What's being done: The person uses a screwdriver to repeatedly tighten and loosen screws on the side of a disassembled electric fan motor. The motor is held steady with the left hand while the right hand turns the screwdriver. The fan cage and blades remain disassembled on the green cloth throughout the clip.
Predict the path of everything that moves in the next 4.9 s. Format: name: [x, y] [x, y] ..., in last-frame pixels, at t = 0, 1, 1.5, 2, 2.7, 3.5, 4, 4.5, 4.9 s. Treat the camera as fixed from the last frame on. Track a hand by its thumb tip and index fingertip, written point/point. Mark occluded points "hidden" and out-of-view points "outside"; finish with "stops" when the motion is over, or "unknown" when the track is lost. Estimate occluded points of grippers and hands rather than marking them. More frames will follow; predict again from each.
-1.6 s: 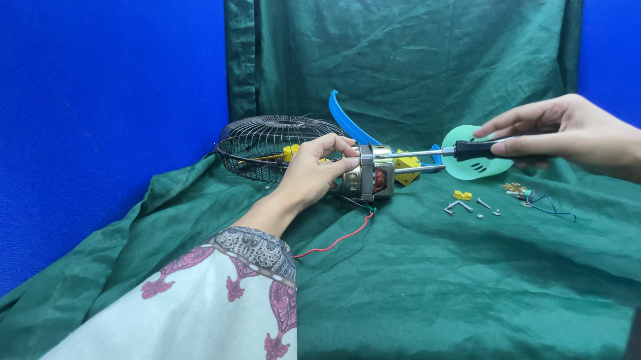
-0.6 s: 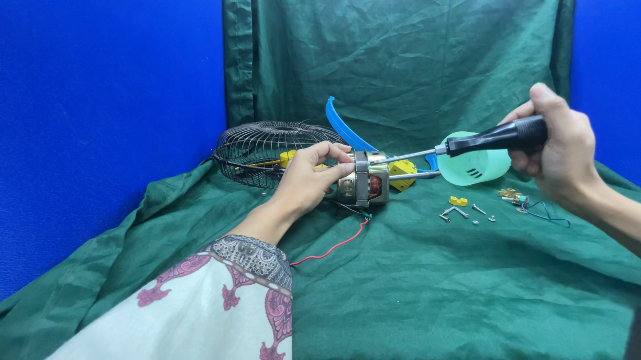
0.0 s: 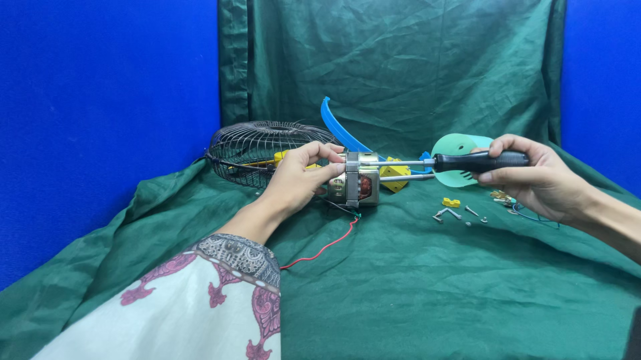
right hand: [490, 171]/[487, 152] [490, 159]/[478, 172] [496, 160]/[498, 137] [494, 148]/[484, 155] [501, 142]/[488, 151] [494, 152]/[479, 152] [498, 147]/[484, 142] [495, 147]/[480, 142] [490, 154]/[476, 147]

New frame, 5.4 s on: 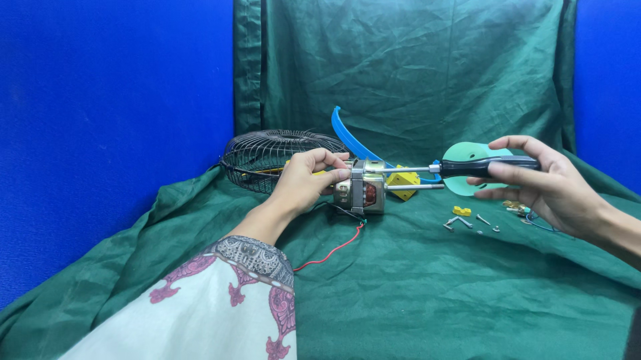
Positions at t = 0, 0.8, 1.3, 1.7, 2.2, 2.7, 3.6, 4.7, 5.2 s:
black-handled screwdriver: [452, 169] [452, 175] [452, 175] [452, 169] [453, 170] [453, 168] [453, 174] [459, 185] [449, 191]
right hand: [511, 173]/[500, 155] [506, 163]/[494, 149] [491, 150]/[475, 156] [506, 165]/[488, 159] [506, 178]/[487, 154] [503, 160]/[487, 146] [508, 154]/[485, 167] [498, 199]/[484, 176] [487, 168]/[471, 170]

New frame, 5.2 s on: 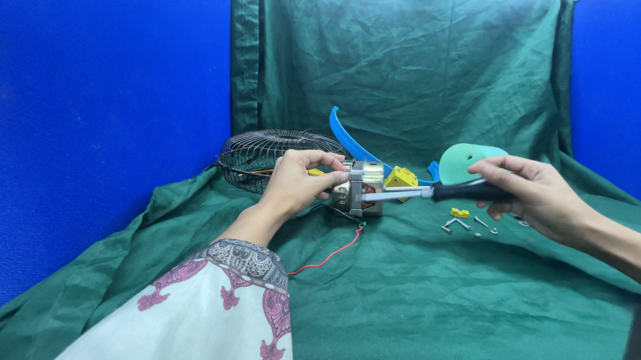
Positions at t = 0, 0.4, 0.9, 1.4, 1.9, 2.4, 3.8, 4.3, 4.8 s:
black-handled screwdriver: [445, 192] [470, 148] [471, 146] [466, 146] [419, 141] [441, 138] [459, 157] [473, 183] [470, 199]
metal fan motor: [357, 188] [359, 188] [357, 188] [355, 187] [367, 187] [366, 186] [390, 191] [384, 191] [383, 193]
long silver bolt: hidden hidden hidden hidden [382, 169] [400, 170] [442, 217] stops
left hand: [345, 177]/[344, 171] [344, 158]/[344, 153] [407, 213]/[414, 196] [349, 161]/[353, 152] [359, 171]/[362, 160] [370, 169]/[355, 164] [401, 232]/[399, 171] [396, 207]/[379, 160] [379, 177]/[378, 172]
right hand: [482, 168]/[466, 170] [516, 139]/[494, 157] [506, 149]/[481, 162] [447, 139]/[450, 146] [396, 167]/[405, 159] [419, 171]/[439, 164] [452, 168]/[449, 176] [460, 181]/[479, 204] [456, 198]/[487, 219]

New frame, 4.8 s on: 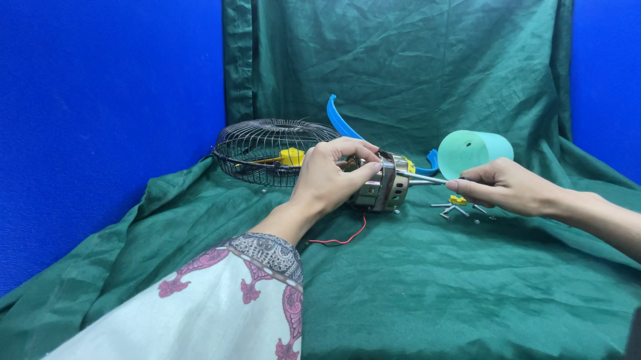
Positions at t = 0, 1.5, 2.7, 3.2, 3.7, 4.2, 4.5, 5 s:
black-handled screwdriver: [467, 187] [466, 186] [462, 191] [471, 189] [468, 148] [458, 160] [453, 144] [452, 153]
metal fan motor: [381, 182] [373, 182] [370, 184] [370, 182] [370, 183] [359, 176] stops
left hand: [377, 165]/[376, 160] [365, 163]/[366, 160] [363, 166]/[362, 164] [364, 167]/[363, 164] [367, 167]/[365, 166] [349, 161]/[349, 161] stops
right hand: [453, 186]/[483, 207] [452, 184]/[478, 211] [437, 184]/[477, 207] [483, 204]/[456, 198] [510, 127]/[481, 133] [499, 160]/[497, 151] [517, 116]/[495, 133] [497, 150]/[490, 132]

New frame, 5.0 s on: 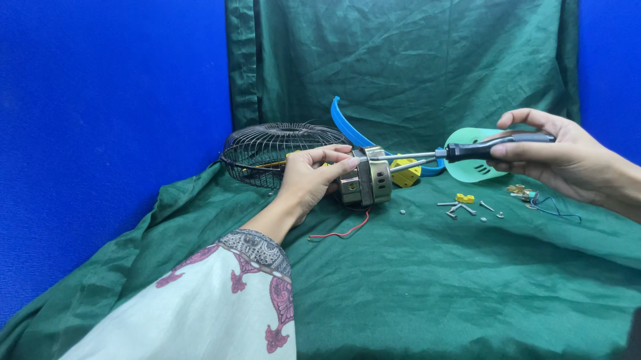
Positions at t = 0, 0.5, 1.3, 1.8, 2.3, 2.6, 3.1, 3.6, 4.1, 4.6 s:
black-handled screwdriver: [460, 152] [458, 137] [455, 138] [465, 144] [458, 143] [457, 149] [457, 152] [457, 158] [455, 147] [459, 142]
right hand: [506, 147]/[497, 129] [507, 107]/[496, 121] [507, 113]/[500, 117] [504, 115]/[487, 120] [510, 136]/[505, 123] [510, 123]/[489, 144] [503, 107]/[477, 142] [504, 151]/[493, 132] [511, 136]/[501, 123] [507, 120]/[500, 103]

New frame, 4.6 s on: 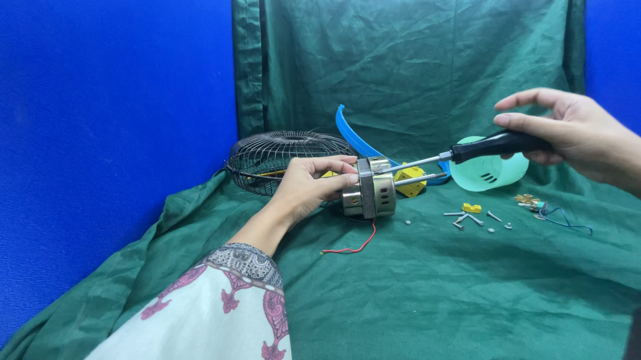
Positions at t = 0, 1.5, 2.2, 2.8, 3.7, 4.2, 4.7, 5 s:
black-handled screwdriver: [464, 152] [460, 158] [457, 169] [457, 158] [465, 161] [465, 167] [454, 160] [454, 167]
right hand: [512, 130]/[505, 112] [533, 132]/[513, 121] [510, 134]/[492, 141] [526, 123]/[491, 138] [536, 129]/[509, 132] [527, 138]/[502, 149] [515, 141]/[504, 139] [516, 142]/[489, 140]

